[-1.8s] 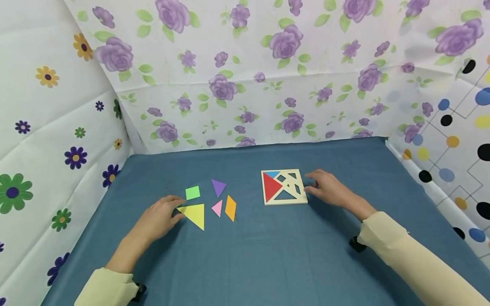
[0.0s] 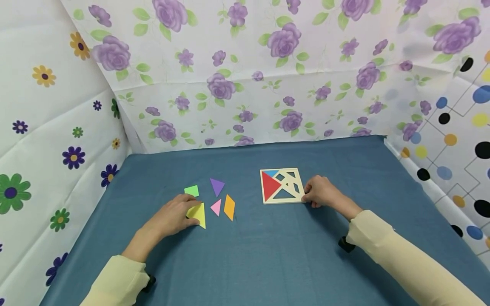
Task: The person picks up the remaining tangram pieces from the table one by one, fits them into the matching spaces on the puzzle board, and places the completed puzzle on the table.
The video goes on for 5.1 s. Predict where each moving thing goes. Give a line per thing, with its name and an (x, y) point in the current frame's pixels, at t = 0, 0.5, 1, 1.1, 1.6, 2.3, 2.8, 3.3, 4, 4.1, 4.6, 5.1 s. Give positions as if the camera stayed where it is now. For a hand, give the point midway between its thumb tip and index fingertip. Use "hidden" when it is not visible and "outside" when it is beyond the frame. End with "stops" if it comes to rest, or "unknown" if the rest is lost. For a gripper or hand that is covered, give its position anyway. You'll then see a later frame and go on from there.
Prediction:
large yellow triangle tangram piece: (198, 212) (198, 214) (199, 213) (199, 212) (200, 212) (200, 212) (198, 212) (196, 213) (187, 224) (188, 226) (190, 229) (191, 229)
left hand: (200, 211) (201, 211) (202, 211) (202, 211) (202, 211) (202, 210) (200, 210) (196, 207) (191, 209) (191, 211) (197, 226) (196, 230)

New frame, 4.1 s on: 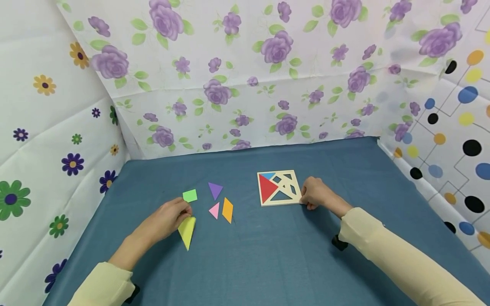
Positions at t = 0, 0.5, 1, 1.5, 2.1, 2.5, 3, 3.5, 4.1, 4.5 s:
large yellow triangle tangram piece: (187, 229) (189, 232) (190, 232) (190, 232) (188, 233) (183, 236) (185, 232) (199, 219) (226, 199) (242, 193)
left hand: (189, 215) (195, 230) (195, 234) (195, 233) (192, 230) (188, 225) (188, 223) (197, 213) (220, 196) (237, 188)

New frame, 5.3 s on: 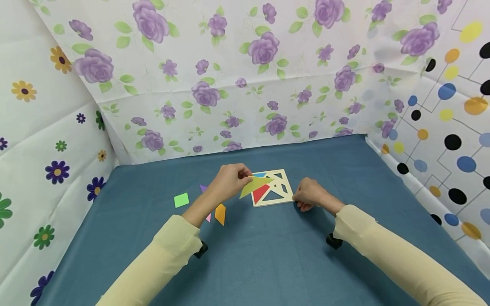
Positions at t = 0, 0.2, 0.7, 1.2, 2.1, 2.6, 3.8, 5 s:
large yellow triangle tangram piece: (255, 184) (260, 183) (269, 184) (274, 187) (273, 191) (274, 195) stops
left hand: (250, 178) (254, 177) (264, 178) (269, 181) (270, 183) (271, 186) (270, 184) (268, 183)

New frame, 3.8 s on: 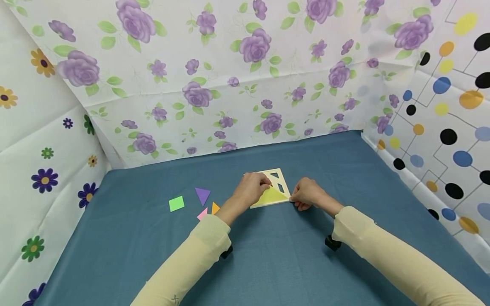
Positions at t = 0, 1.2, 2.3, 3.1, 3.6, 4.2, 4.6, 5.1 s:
left hand: (267, 184) (264, 184) (263, 187) (261, 190) (259, 190) (250, 189) (243, 189) (233, 192)

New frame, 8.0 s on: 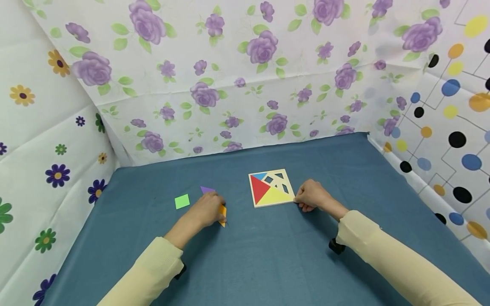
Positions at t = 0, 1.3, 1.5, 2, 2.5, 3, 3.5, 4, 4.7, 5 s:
orange parallelogram tangram piece: (223, 214) (220, 214) (220, 214) (223, 216) (225, 220) (224, 223) (224, 220) (240, 203) (266, 181) (272, 178)
left hand: (223, 210) (220, 206) (220, 204) (225, 203) (228, 203) (231, 207) (233, 205) (244, 188) (262, 171) (267, 168)

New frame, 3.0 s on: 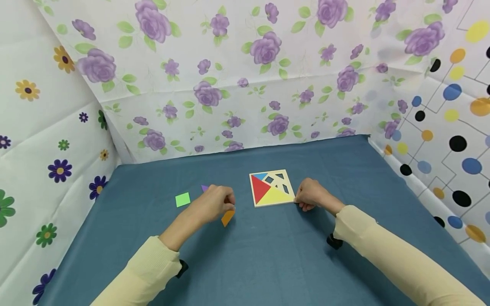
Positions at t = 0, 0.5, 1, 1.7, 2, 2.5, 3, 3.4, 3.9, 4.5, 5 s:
orange parallelogram tangram piece: (228, 217) (229, 215) (243, 201) (265, 183) (272, 180) (278, 179) (282, 181) (285, 183) (287, 185) stops
left hand: (232, 206) (234, 204) (244, 188) (263, 171) (268, 168) (275, 167) (278, 168) (280, 170) (281, 171) stops

